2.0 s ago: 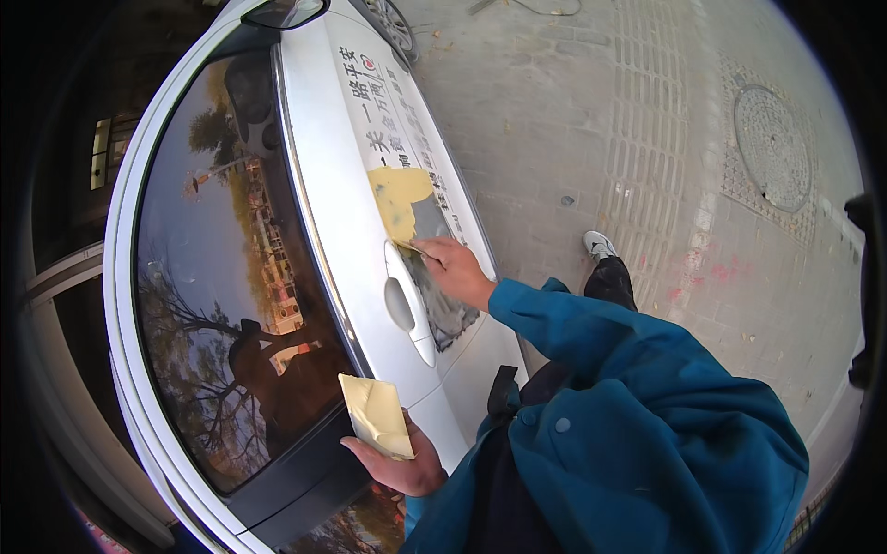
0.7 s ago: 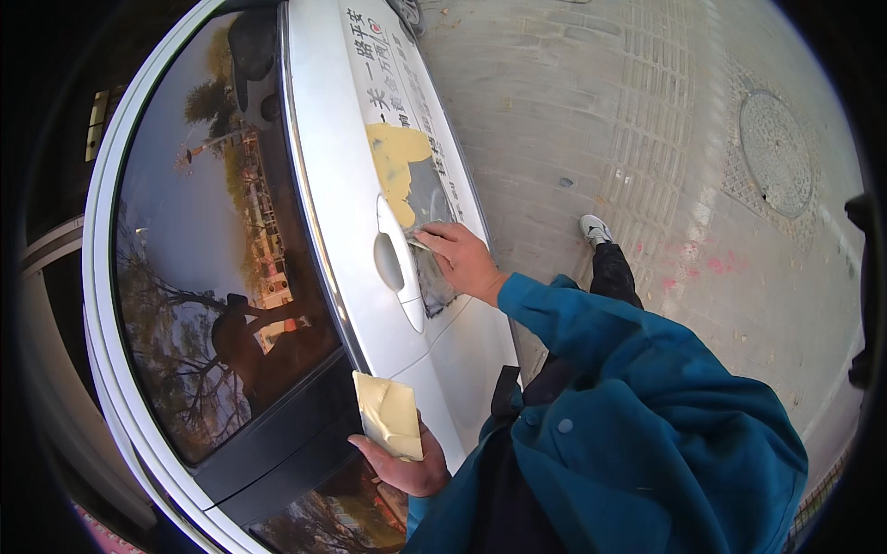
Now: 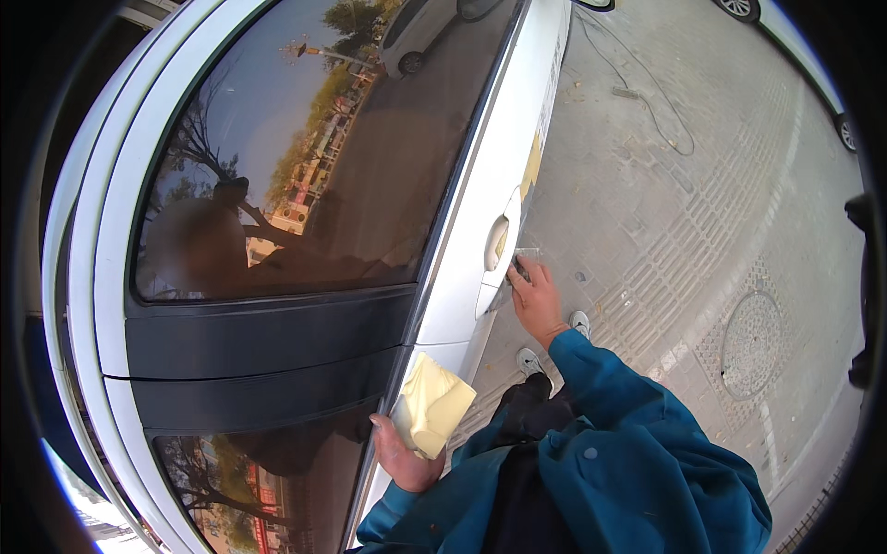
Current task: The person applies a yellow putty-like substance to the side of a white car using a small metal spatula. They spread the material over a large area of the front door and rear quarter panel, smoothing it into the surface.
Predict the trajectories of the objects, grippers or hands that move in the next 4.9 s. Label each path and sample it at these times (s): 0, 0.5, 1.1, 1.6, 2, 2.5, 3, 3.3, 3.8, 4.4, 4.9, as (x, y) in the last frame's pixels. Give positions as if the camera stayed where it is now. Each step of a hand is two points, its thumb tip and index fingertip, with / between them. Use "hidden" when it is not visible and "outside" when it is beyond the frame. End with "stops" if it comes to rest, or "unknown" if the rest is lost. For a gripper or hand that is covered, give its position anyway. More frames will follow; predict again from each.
metal plate loaded with yellow putty: (432, 404) (439, 408) (440, 417) (454, 409) (452, 410) (452, 415) (451, 418) (449, 420) (446, 419) (443, 420) (440, 427)
small metal spatula: (524, 263) (554, 284) (540, 267) (548, 239) (557, 242) (520, 304) (538, 291) (530, 296) (544, 266) (545, 252) (544, 251)
left hand: (414, 412)/(393, 396) (368, 412)/(411, 392) (369, 445)/(399, 412) (393, 435)/(412, 410) (383, 442)/(412, 406) (379, 439)/(406, 414) (374, 444)/(401, 415) (393, 441)/(407, 422) (373, 450)/(406, 414) (372, 449)/(402, 415) (372, 452)/(399, 419)
right hand: (520, 288)/(507, 264) (564, 283)/(563, 285) (539, 251)/(535, 254) (550, 230)/(546, 228) (563, 236)/(556, 234) (522, 279)/(513, 277) (545, 282)/(537, 281) (532, 279)/(526, 281) (549, 259)/(542, 258) (552, 247)/(548, 246) (553, 260)/(538, 243)

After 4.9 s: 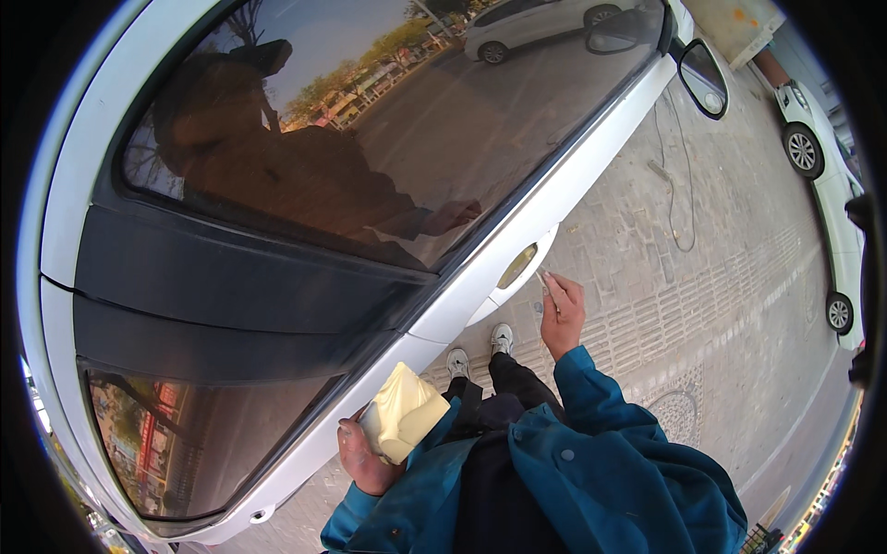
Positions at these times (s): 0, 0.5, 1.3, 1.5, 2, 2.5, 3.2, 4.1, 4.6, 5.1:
metal plate loaded with yellow putty: (405, 413) (385, 423) (376, 420) (377, 413) (423, 391) (482, 403) (404, 394) (338, 412) (347, 419) (334, 424)
small metal spatula: (546, 284) (549, 279) (520, 301) (519, 307) (527, 367) (533, 432) (489, 326) (457, 304) (465, 322) (458, 313)
left hand: (331, 419)/(362, 391) (316, 425)/(348, 407) (304, 419)/(333, 401) (308, 410)/(338, 394) (371, 376)/(411, 364) (444, 396)/(480, 382) (364, 401)/(398, 370) (300, 412)/(329, 390) (308, 417)/(338, 392) (290, 421)/(323, 398)
right hand: (549, 294)/(546, 275) (543, 295)/(536, 277) (511, 316)/(504, 298) (521, 317)/(523, 299) (537, 374)/(535, 358) (529, 453)/(522, 454) (493, 342)/(490, 326) (449, 323)/(461, 299) (461, 341)/(469, 323) (448, 326)/(461, 305)

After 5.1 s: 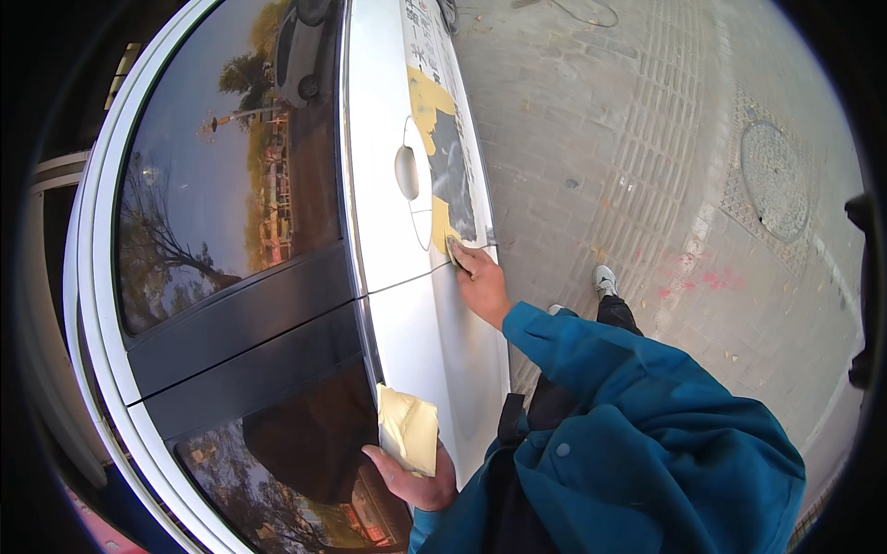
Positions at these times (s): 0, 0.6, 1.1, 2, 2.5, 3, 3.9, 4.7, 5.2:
metal plate loaded with yellow putty: (407, 429) (410, 417) (422, 371) (368, 348) (383, 389) (401, 403) (425, 396) (428, 403) (414, 386)
small metal spatula: (456, 253) (457, 239) (504, 276) (528, 278) (504, 255) (490, 255) (500, 245) (476, 247) (479, 244)
left hand: (361, 451)/(384, 413) (360, 442)/(382, 404) (375, 400)/(402, 363) (385, 367)/(329, 370) (403, 400)/(331, 417) (422, 413)/(345, 437) (443, 406)/(365, 427) (442, 414)/(368, 432) (424, 395)/(366, 399)
right hand: (461, 270)/(451, 245) (463, 253)/(461, 232) (517, 284)/(502, 269) (539, 285)/(522, 272) (509, 259)/(501, 250) (487, 251)/(482, 248) (503, 240)/(496, 240) (477, 248)/(471, 245) (480, 240)/(475, 244)

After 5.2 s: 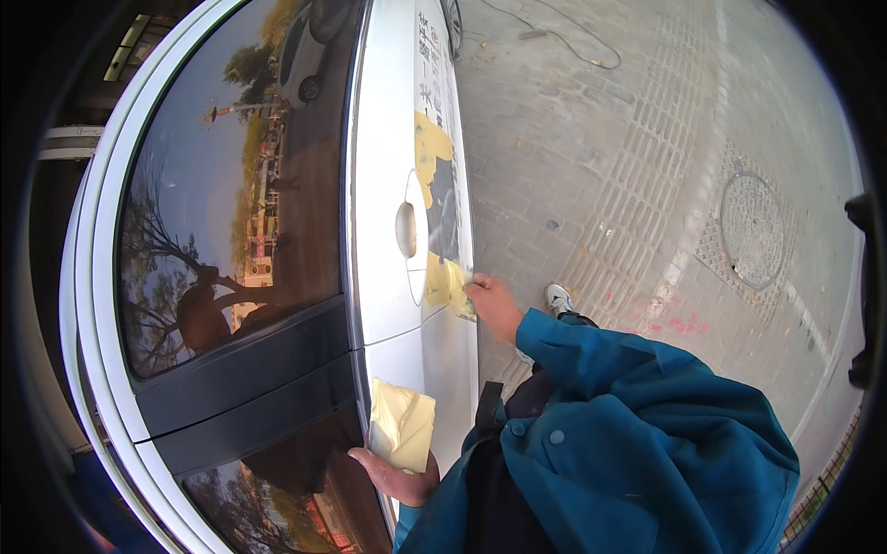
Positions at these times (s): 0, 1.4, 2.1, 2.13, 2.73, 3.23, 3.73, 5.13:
metal plate loaded with yellow putty: (401, 425) (391, 443) (394, 450) (395, 450) (402, 448) (418, 408) (441, 374) (317, 273)
small metal spatula: (462, 291) (433, 287) (465, 297) (466, 292) (444, 307) (499, 370) (499, 405) (505, 273)
left hand: (408, 432)/(358, 435) (341, 463)/(366, 433) (350, 471)/(372, 443) (351, 471)/(372, 444) (353, 466)/(375, 436) (363, 425)/(395, 388) (386, 398)/(420, 357) (324, 295)/(271, 287)
right hand: (464, 288)/(458, 289) (442, 301)/(433, 275) (469, 312)/(461, 293) (470, 307)/(463, 289) (450, 311)/(444, 296) (515, 383)/(497, 366) (495, 436)/(466, 437) (513, 260)/(510, 259)

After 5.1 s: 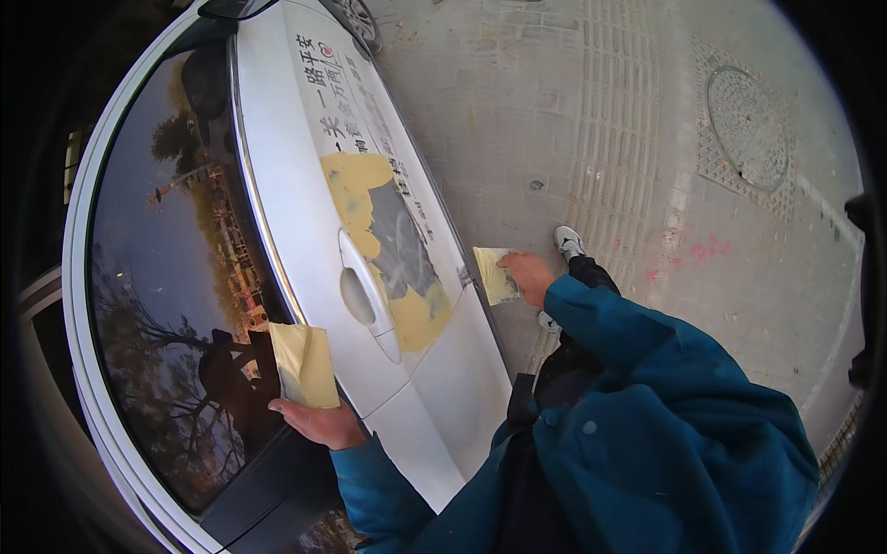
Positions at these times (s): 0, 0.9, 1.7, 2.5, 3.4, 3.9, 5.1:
metal plate loaded with yellow putty: (304, 366) (320, 374) (322, 380) (324, 382) (323, 383) (329, 384) (325, 372)
small metal spatula: (496, 274) (447, 289) (439, 271) (437, 250) (445, 245) (428, 229) (413, 225)
left hand: (319, 382)/(269, 397) (289, 406)/(296, 383) (285, 414)/(297, 384) (285, 415)/(297, 383) (281, 415)/(300, 383) (284, 419)/(304, 384) (304, 392)/(291, 382)
right hand: (499, 260)/(498, 256) (449, 288)/(440, 284) (440, 266)/(433, 266) (437, 245)/(430, 248) (442, 240)/(437, 243) (415, 212)/(418, 221) (418, 224)/(421, 232)

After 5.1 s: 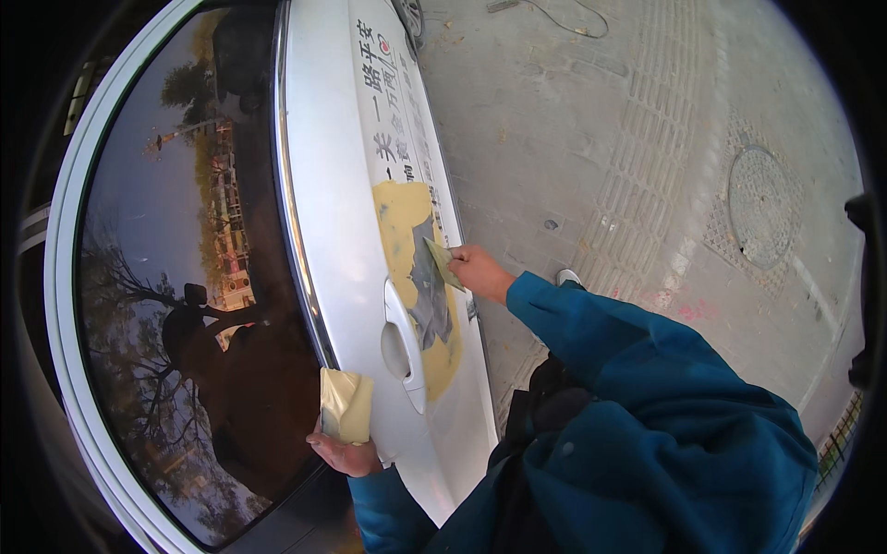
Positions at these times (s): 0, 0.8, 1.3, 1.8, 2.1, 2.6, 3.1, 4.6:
metal plate loaded with yellow putty: (345, 406) (400, 442) (316, 382) (343, 397) (347, 399) (351, 401) (340, 403) (592, 365)
small metal spatula: (443, 263) (469, 471) (482, 259) (446, 232) (440, 240) (444, 238) (448, 209) (782, 211)
left hand: (326, 427)/(307, 410) (358, 489)/(377, 438) (282, 426)/(292, 392) (307, 433)/(322, 403) (315, 436)/(326, 403) (318, 437)/(332, 406) (322, 444)/(313, 416) (512, 475)/(504, 368)
right hand: (449, 264)/(450, 271) (491, 487)/(453, 506) (485, 248)/(479, 249) (444, 226)/(438, 224) (441, 235)/(433, 234) (443, 228)/(438, 232) (445, 192)/(439, 197) (795, 230)/(777, 198)

